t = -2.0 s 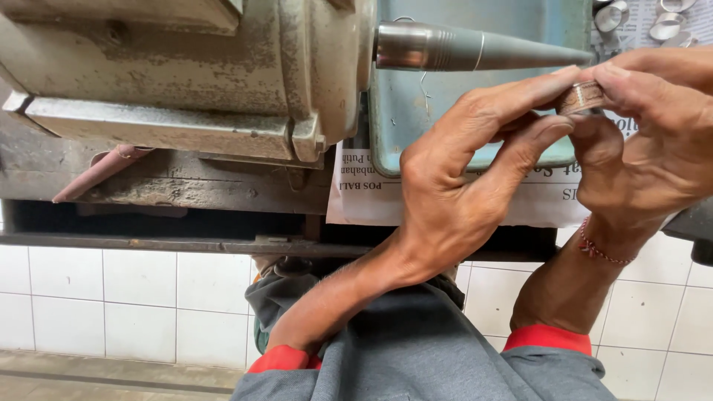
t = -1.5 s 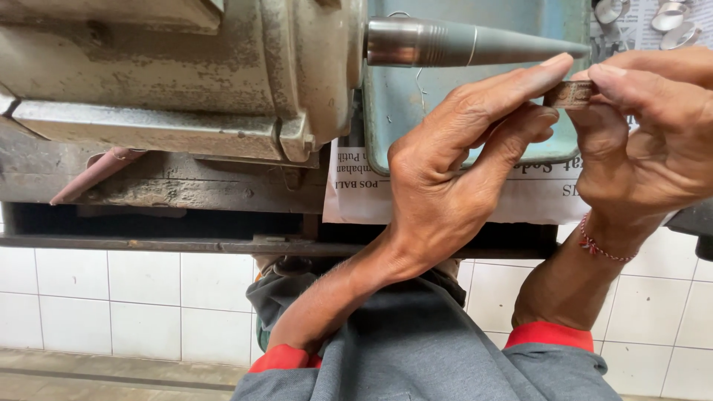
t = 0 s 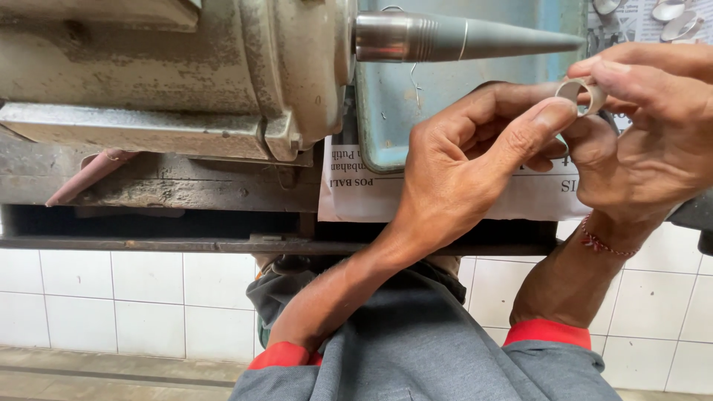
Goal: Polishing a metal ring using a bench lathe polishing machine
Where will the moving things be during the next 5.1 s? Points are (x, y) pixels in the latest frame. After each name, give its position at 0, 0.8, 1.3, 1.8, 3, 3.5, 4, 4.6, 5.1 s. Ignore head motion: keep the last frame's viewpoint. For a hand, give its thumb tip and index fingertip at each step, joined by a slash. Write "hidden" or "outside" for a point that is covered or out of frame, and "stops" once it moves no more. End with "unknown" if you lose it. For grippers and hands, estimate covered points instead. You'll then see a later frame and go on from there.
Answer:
wide silver ring: (579, 97) (578, 77) (581, 47) (540, 41) (527, 42) stops
left hand: (554, 113)/(569, 101) (548, 96)/(561, 78) (542, 93)/(552, 64) (515, 83)/(529, 54) (507, 84)/(519, 59) (506, 84)/(519, 48) (507, 84)/(521, 50) (508, 83)/(521, 41) (510, 82)/(527, 45)
right hand: (569, 100)/(613, 71) (577, 81)/(616, 54) (580, 59)/(611, 23) (541, 45)/(557, 17) (536, 48)/(540, 18) (537, 47)/(536, 19) (533, 46)/(541, 18) (531, 42)/(536, 16) (535, 45)/(530, 19)

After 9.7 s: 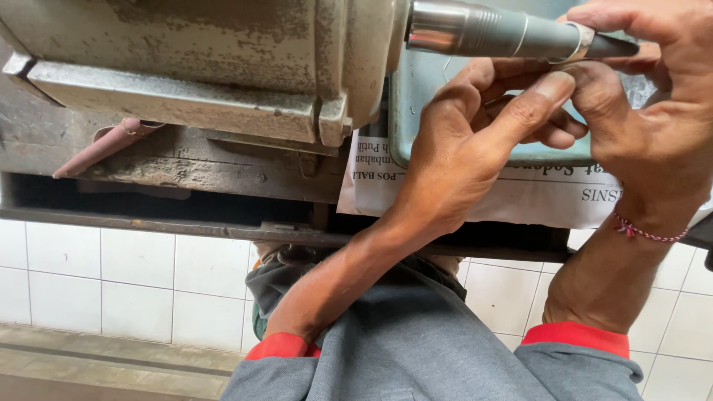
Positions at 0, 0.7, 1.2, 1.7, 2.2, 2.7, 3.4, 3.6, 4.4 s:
wide silver ring: (577, 42) (577, 41) (612, 52) (666, 96) (634, 103) (636, 98) (629, 100) (628, 102) (629, 89)
left hand: (559, 84)/(569, 51) (563, 80)/(580, 39) (586, 92)/(593, 75) (641, 133)/(651, 88) (606, 129)/(614, 74) (609, 126)/(622, 77) (607, 118)/(614, 89) (604, 119)/(613, 94) (600, 107)/(614, 87)
right hand: (579, 49)/(595, 22) (587, 47)/(585, 24) (624, 57)/(626, 30) (662, 101)/(689, 76) (628, 105)/(666, 80) (635, 96)/(668, 73) (617, 93)/(664, 81) (616, 97)/(652, 86) (621, 88)/(654, 69)

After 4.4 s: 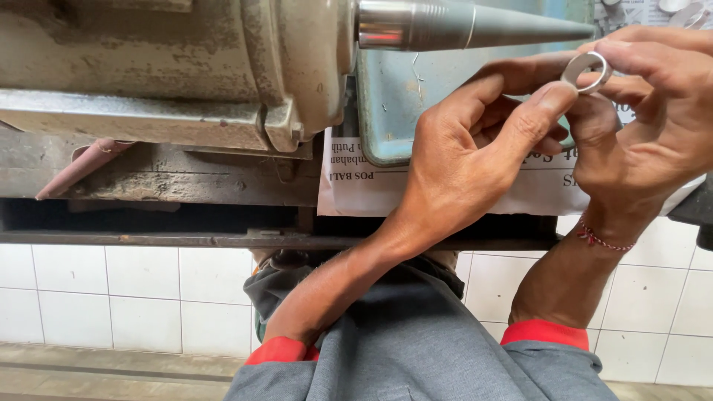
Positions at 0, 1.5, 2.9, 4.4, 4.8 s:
wide silver ring: (586, 72) (544, 30) (533, 34) stops
left hand: (557, 94)/(573, 72) (513, 83)/(526, 60) (515, 76)/(529, 48) (519, 73)/(534, 34) (517, 76)/(531, 42)
right hand: (580, 72)/(610, 51) (539, 42)/(562, 2) (546, 45)/(542, 13) (547, 44)/(538, 9) (550, 45)/(536, 6)

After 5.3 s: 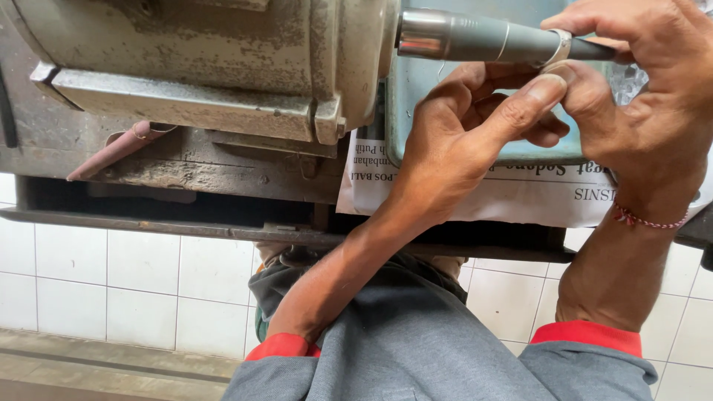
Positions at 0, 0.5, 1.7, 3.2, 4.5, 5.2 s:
right hand: (574, 59)/(563, 27) (574, 59)/(561, 28) (569, 57)/(572, 32) (569, 61)/(558, 34) (570, 60)/(555, 31) (581, 51)/(579, 28)

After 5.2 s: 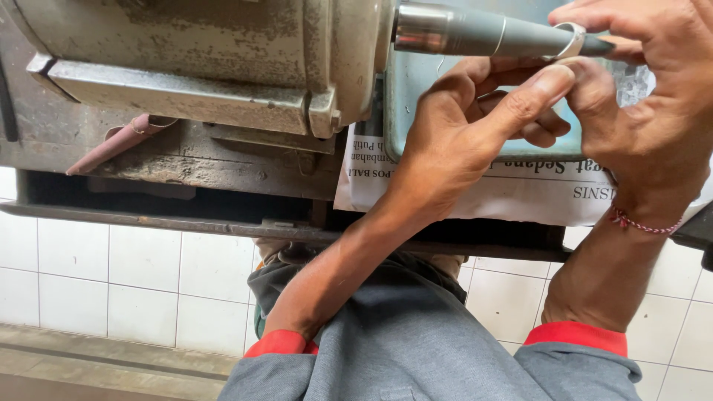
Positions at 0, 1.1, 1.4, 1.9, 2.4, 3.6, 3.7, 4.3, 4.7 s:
wide silver ring: (566, 41) (606, 100) (609, 97) (605, 100) (597, 101) (582, 99) (587, 96) (627, 65) (614, 54)
left hand: (559, 80)/(570, 58) (569, 127)/(577, 85) (564, 126)/(584, 100) (559, 124)/(585, 102) (558, 129)/(570, 95) (552, 117)/(566, 98) (557, 115)/(568, 96) (559, 115)/(571, 101) (543, 112)/(558, 98)
right hand: (582, 46)/(579, 22) (603, 101)/(636, 76) (601, 96)/(626, 76) (609, 98)/(620, 74) (597, 103)/(616, 78) (570, 112)/(606, 80) (572, 101)/(612, 77) (617, 76)/(645, 50) (605, 61)/(634, 36)

